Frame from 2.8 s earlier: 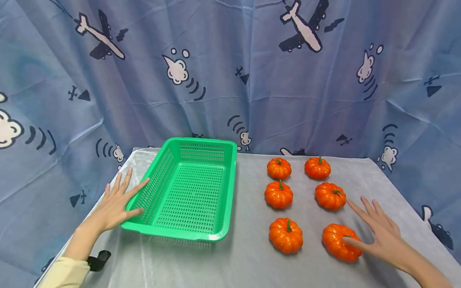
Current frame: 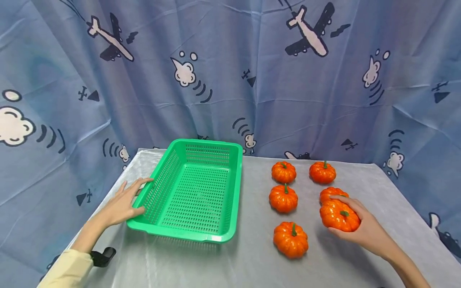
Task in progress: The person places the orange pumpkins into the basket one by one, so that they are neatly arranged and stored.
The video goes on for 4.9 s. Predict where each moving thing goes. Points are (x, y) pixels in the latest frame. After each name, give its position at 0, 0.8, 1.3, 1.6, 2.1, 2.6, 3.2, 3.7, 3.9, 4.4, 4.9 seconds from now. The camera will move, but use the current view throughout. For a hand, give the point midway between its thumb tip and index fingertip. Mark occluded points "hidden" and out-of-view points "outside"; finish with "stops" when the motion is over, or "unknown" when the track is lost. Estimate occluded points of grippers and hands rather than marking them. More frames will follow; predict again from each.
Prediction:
small orange pumpkin: (340, 217) (341, 215) (334, 197) (318, 178) (288, 160) (267, 149) (233, 139) (191, 137) (178, 142) (177, 151) (178, 165)
right hand: (337, 210) (338, 208) (333, 191) (317, 174) (287, 156) (266, 147) (232, 137) (190, 135) (179, 138) (179, 148) (181, 164)

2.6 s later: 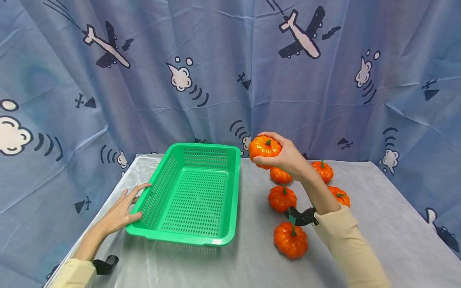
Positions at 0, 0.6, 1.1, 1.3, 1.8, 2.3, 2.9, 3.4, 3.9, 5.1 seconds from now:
small orange pumpkin: (265, 150) (231, 141) (189, 141) (176, 145) (176, 154) (177, 169) (184, 180) (182, 180) (183, 179) (187, 170)
right hand: (264, 148) (230, 140) (188, 138) (177, 142) (177, 152) (179, 168) (185, 177) (186, 177) (191, 176) (198, 166)

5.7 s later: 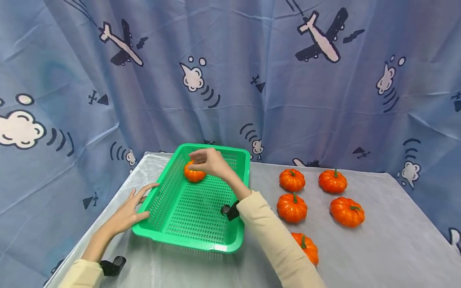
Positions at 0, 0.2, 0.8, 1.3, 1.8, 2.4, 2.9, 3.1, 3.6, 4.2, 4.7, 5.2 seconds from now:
small orange pumpkin: (303, 250) (303, 250) (303, 250) (303, 250) (303, 250) (303, 250) (303, 250) (303, 250) (303, 250) (301, 253) (294, 252) (297, 238)
right hand: (197, 162) (201, 166) (248, 189) (299, 202) (357, 226) (367, 250) (342, 255) (336, 254) (323, 254) (305, 248) (293, 250) (296, 234)

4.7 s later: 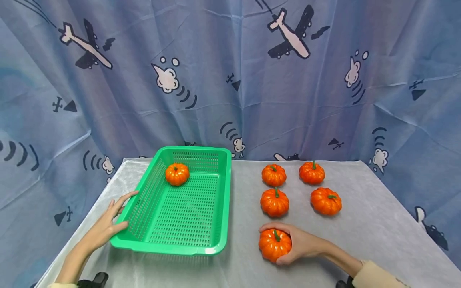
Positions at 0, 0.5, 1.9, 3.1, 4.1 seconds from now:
small orange pumpkin: (275, 245) (277, 230) (231, 182) (195, 168) (155, 167)
right hand: (277, 243) (278, 228) (231, 178) (193, 166) (156, 163)

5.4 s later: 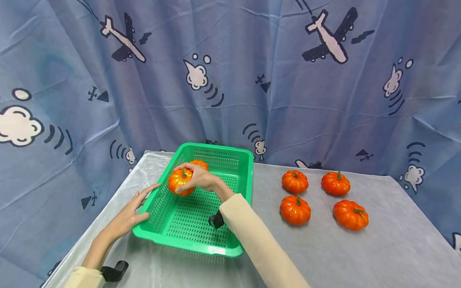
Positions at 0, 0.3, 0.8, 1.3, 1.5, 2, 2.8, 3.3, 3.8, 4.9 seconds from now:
small orange pumpkin: (182, 182) (183, 182) (185, 184) (186, 190) (187, 192) stops
right hand: (184, 181) (185, 181) (187, 183) (188, 188) (188, 192) (188, 193) (184, 186) (185, 171) (212, 178) (393, 217)

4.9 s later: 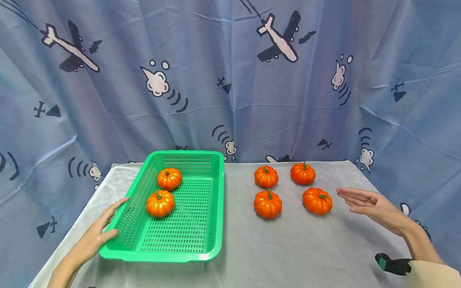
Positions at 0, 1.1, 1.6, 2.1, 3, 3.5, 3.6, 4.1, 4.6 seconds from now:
small orange pumpkin: (317, 201) (317, 201) (312, 200) (319, 189) (274, 161) (237, 159) (230, 158) (191, 152) (152, 166)
right hand: (350, 197) (340, 201) (320, 197) (319, 183) (273, 155) (236, 152) (229, 151) (192, 146) (154, 161)

